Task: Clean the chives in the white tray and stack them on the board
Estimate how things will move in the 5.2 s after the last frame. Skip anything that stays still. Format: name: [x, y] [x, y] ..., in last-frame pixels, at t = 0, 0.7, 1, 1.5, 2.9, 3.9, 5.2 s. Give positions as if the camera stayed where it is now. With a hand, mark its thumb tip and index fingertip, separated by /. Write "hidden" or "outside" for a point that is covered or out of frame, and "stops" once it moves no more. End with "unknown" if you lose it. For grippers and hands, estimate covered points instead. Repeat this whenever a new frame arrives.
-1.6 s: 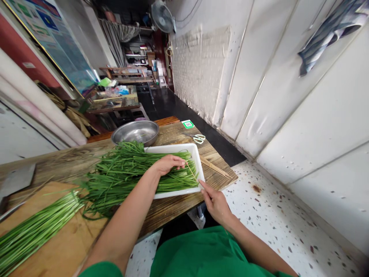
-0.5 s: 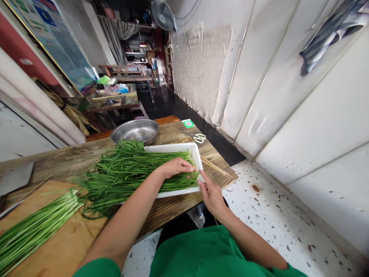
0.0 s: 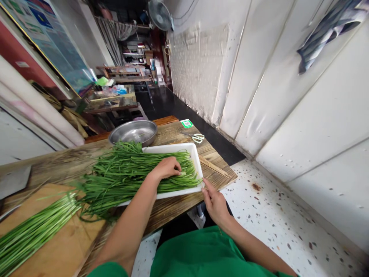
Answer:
left hand: [182, 173]/[183, 172] [189, 162]/[188, 165] [189, 161]/[190, 163] [188, 160]/[188, 163] [186, 162]/[187, 164] [191, 169]/[189, 173] [186, 166]/[185, 168]

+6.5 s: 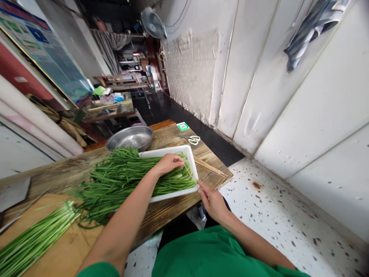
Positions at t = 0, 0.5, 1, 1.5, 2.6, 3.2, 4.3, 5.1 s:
left hand: [185, 165]/[185, 167] [185, 167]/[187, 166] [184, 166]/[186, 166] [184, 166]/[185, 166] [190, 176]/[192, 179] [177, 171]/[181, 169] [184, 163]/[184, 164] [183, 164]/[183, 166]
right hand: [201, 191]/[196, 181] [201, 190]/[197, 179] [201, 191]/[197, 180] [201, 191]/[197, 180] [197, 185]/[195, 174] [200, 191]/[197, 182] stops

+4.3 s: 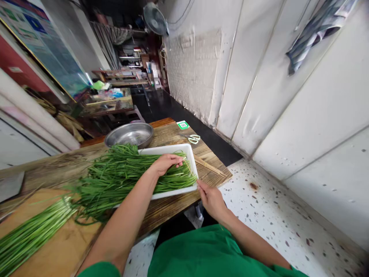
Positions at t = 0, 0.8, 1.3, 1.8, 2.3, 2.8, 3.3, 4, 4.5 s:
left hand: [184, 161]/[184, 162] [183, 162]/[183, 164] [190, 172]/[190, 174] [180, 176]/[181, 176] [176, 174]/[176, 176] [184, 160]/[185, 162] stops

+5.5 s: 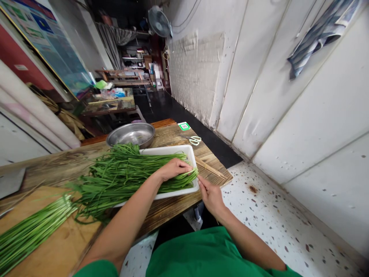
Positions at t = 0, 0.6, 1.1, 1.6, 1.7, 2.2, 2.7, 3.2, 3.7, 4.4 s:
thin bamboo skewer: [198, 178] [199, 187] [201, 186] [200, 182] [201, 182] [200, 179] [198, 176] [198, 176] [198, 176] [201, 177]
left hand: [192, 171]/[194, 173] [180, 177]/[183, 177] [175, 175]/[176, 178] [185, 178]/[186, 178] [185, 178]/[187, 178] [188, 166]/[186, 166] [189, 160]/[189, 159] [190, 159]/[188, 160] [190, 160]/[189, 161] [195, 170]/[196, 171]
right hand: [200, 184]/[196, 176] [204, 199]/[198, 188] [206, 198]/[200, 189] [206, 192]/[200, 185] [206, 193]/[200, 185] [205, 188]/[200, 181] [205, 184]/[200, 178] [205, 184]/[199, 178] [205, 185]/[200, 179] [202, 182]/[197, 174]

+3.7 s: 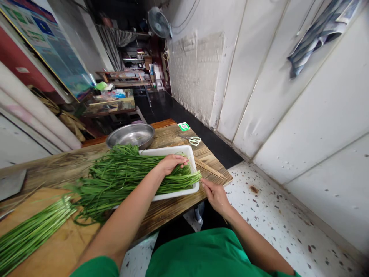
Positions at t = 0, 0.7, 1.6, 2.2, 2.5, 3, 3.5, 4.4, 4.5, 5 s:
left hand: [189, 161]/[188, 162] [194, 171]/[195, 172] [185, 168]/[184, 166] [184, 167]/[183, 166] [184, 163]/[183, 164] [183, 162]/[185, 158] [186, 177]/[187, 178] [180, 171]/[182, 169] [181, 170]/[183, 167] [181, 167]/[184, 167]

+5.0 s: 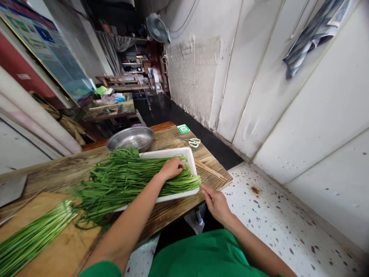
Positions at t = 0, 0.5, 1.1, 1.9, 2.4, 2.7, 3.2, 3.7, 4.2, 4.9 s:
left hand: [182, 169]/[185, 169] [189, 163]/[188, 163] [189, 162]/[188, 163] [188, 163]/[187, 165] [189, 166]/[188, 168] [191, 170]/[193, 171] [182, 164]/[181, 163] [182, 160]/[183, 162] [187, 161]/[188, 162] [187, 160]/[187, 163]

